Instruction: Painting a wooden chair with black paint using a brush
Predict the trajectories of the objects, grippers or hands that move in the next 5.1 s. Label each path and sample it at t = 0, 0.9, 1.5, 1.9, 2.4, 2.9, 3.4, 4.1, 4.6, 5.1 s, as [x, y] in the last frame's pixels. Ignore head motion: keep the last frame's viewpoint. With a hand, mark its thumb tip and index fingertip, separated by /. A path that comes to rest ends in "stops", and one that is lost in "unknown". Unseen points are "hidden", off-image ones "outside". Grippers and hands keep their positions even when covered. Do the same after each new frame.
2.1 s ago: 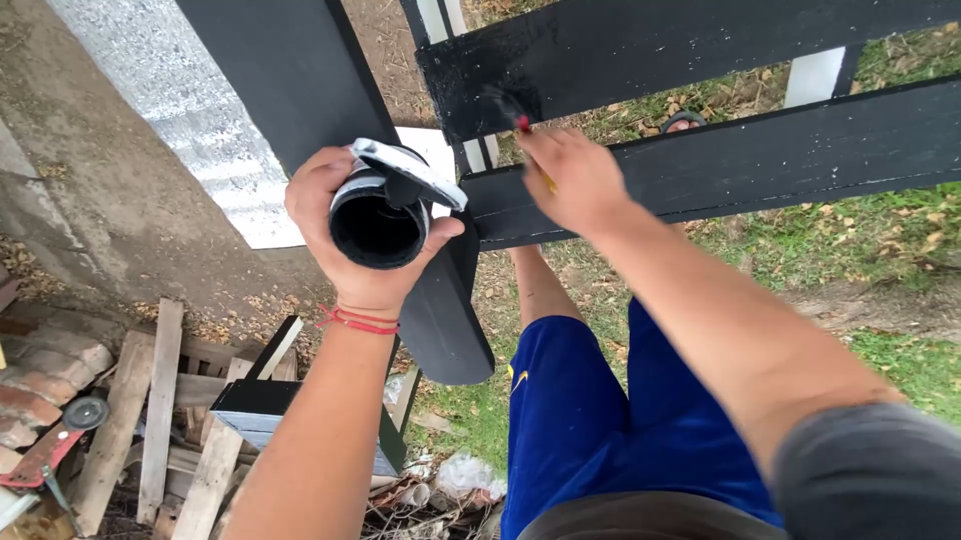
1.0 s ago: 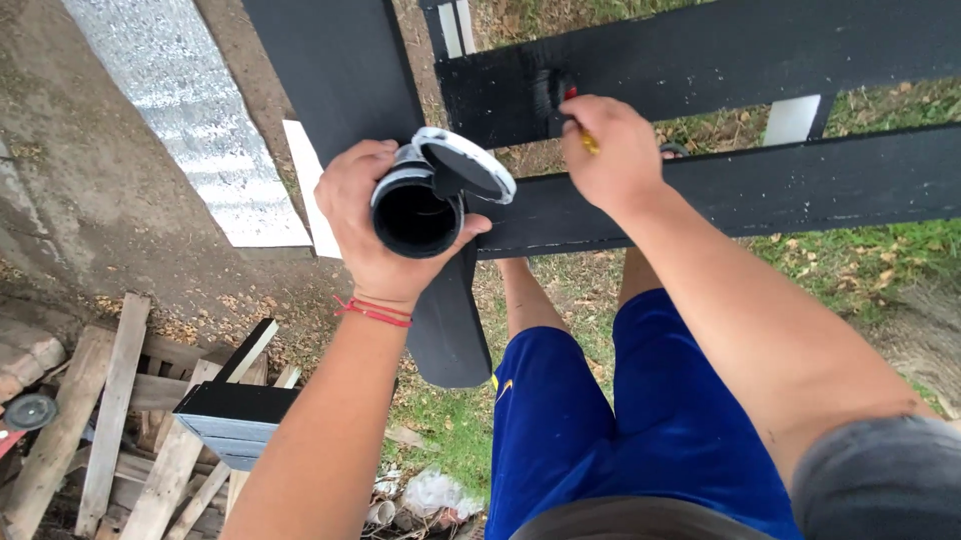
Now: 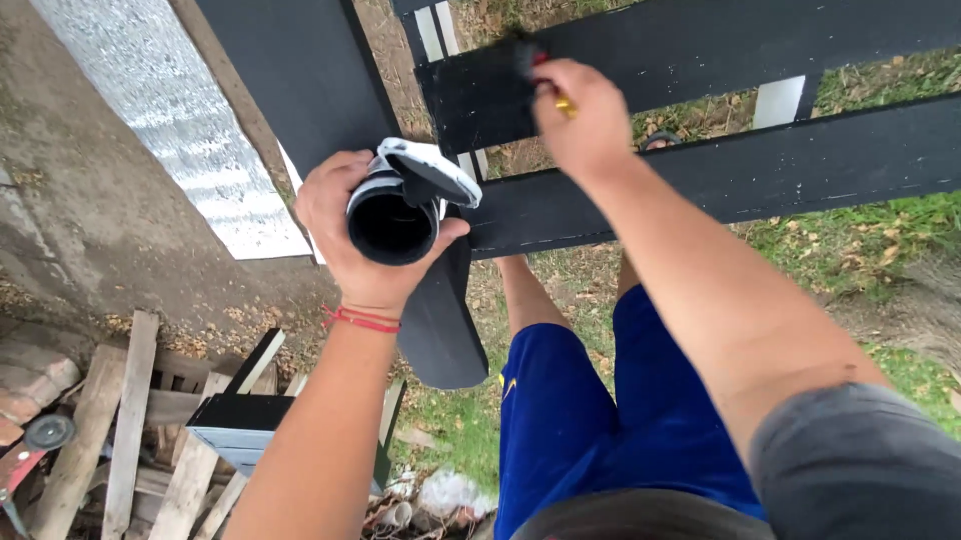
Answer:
paintbrush with red and yellow handle: [542, 71] [613, 74] [663, 20] [687, 13] outside outside outside [566, 70] [659, 103] [827, 288]
left hand: [463, 227]/[363, 171] [469, 231]/[370, 175] [469, 233]/[372, 176] [471, 231]/[377, 176] [476, 240]/[375, 180] [478, 241]/[380, 184] [478, 237]/[377, 185] [472, 229]/[376, 178] [470, 224]/[374, 170] [465, 218]/[366, 176]
right hand: [549, 91]/[532, 76] [617, 81]/[602, 60] [665, 22]/[657, 11] [708, 14]/[686, 38] outside/[645, 5] outside outside [564, 93]/[556, 87] [670, 146]/[666, 160] [805, 324]/[816, 301]

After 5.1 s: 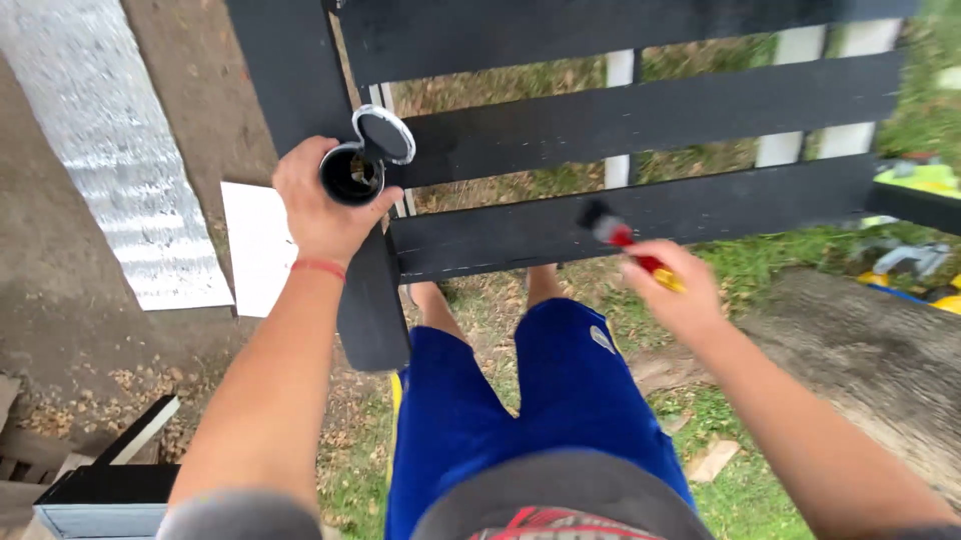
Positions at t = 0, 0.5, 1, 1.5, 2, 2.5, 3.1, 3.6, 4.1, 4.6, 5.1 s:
black paint can with attached lid: [353, 174] [461, 443] outside hidden hidden hidden hidden [389, 457] [371, 118] [358, 108] [367, 116]
paintbrush with red and yellow handle: [631, 246] outside outside outside hidden hidden hidden outside [613, 151] [507, 141] [492, 141]
left hand: [398, 188]/[331, 146] [532, 476]/[416, 391] unknown
right hand: [624, 272]/[626, 255] outside outside unknown

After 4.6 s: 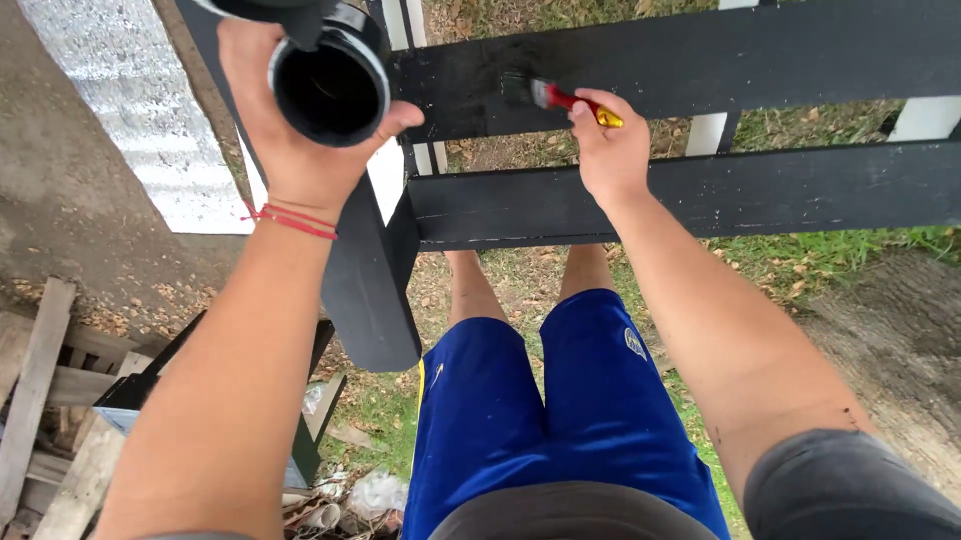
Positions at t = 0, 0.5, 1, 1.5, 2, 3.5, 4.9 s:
black paint can with attached lid: [330, 84] [350, 90] [353, 87] [356, 84] [357, 81] stops
paintbrush with red and yellow handle: [563, 99] [542, 97] [527, 105] [498, 121] [607, 116] [480, 158] [609, 153]
left hand: [417, 116]/[298, 16] [422, 118]/[313, 24] [422, 117]/[315, 16] [430, 117]/[321, 12] stops
right hand: [581, 105]/[575, 99] [552, 103]/[550, 92] [535, 126]/[532, 111] [510, 138]/[503, 129] [614, 127]/[610, 117] [491, 200]/[477, 180] [635, 163]/[635, 155]

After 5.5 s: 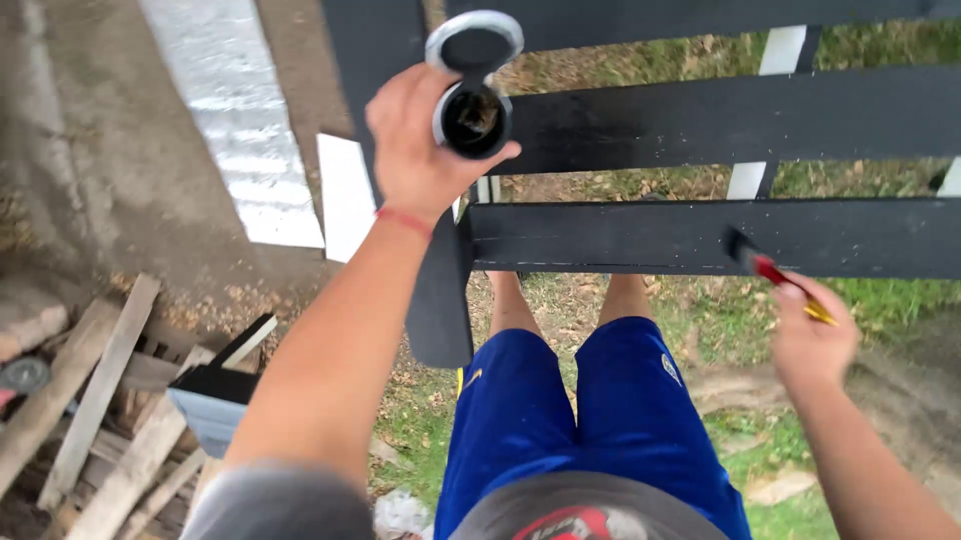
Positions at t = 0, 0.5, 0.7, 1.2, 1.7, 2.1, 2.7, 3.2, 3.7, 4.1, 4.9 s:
black paint can with attached lid: [473, 120] outside hidden outside outside outside outside outside outside outside outside
paintbrush with red and yellow handle: [773, 273] outside outside outside outside outside outside outside outside outside outside
left hand: [519, 149]/[464, 81] outside unknown
right hand: [782, 292]/[782, 281] outside outside outside outside outside outside outside outside outside outside

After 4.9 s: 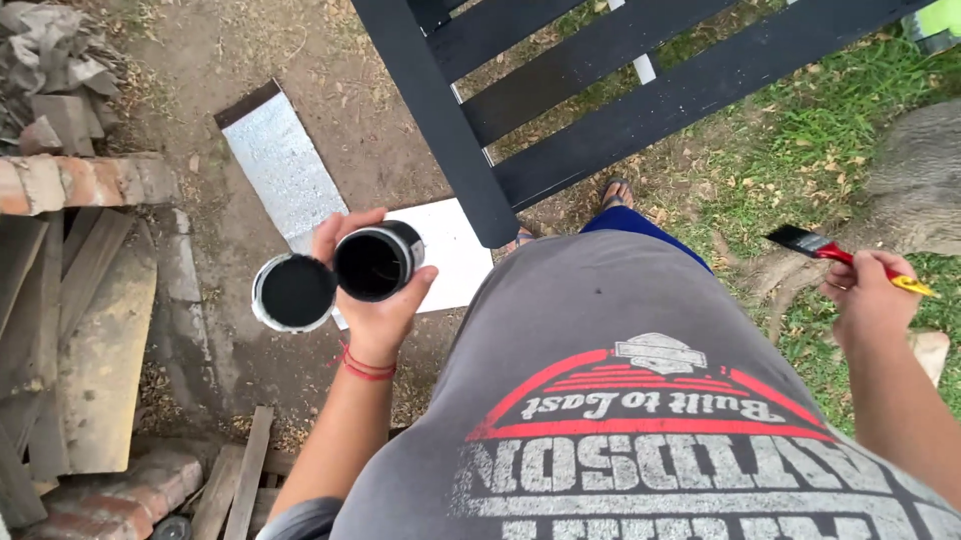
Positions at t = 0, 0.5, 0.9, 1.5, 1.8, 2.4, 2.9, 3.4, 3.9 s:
black paint can with attached lid: [377, 260] [430, 170] [431, 67] stops
paintbrush with red and yellow handle: [844, 258] [739, 136] [581, 76] [554, 90] [506, 117] [499, 117] [485, 112] [491, 110] [504, 116]
left hand: [432, 271]/[348, 220] [465, 170]/[413, 150] [462, 64]/[416, 53] [459, 69]/[413, 53] stops
right hand: [860, 256]/[868, 255] [756, 132]/[738, 133] [588, 71]/[579, 75] [557, 88]/[549, 90] [511, 120]/[502, 118] [500, 120]/[500, 115] [488, 115]/[485, 115] [493, 114]/[496, 115] [510, 130]/[498, 121]

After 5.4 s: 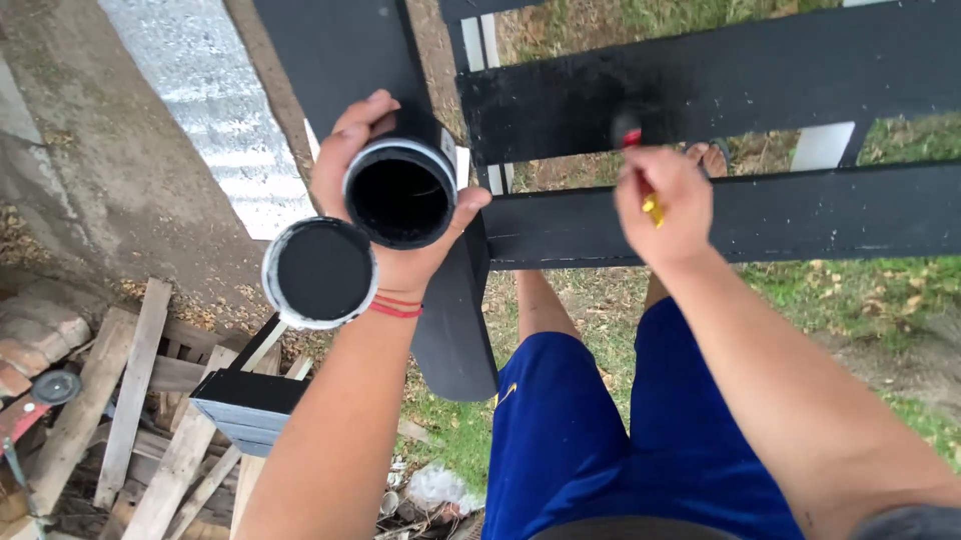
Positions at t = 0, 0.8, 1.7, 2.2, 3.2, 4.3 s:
paintbrush with red and yellow handle: [635, 156] [535, 132] [526, 143] [596, 148] [633, 118] [762, 166]
left hand: [478, 205]/[365, 133] [477, 211]/[365, 135] [479, 207]/[368, 131] [482, 204]/[371, 132] [483, 204]/[375, 131] [467, 215]/[368, 166]
right hand: [624, 165]/[616, 163] [539, 141]/[528, 132] [539, 179]/[524, 163] [574, 174]/[574, 166] [618, 140]/[603, 130] [733, 198]/[730, 187]

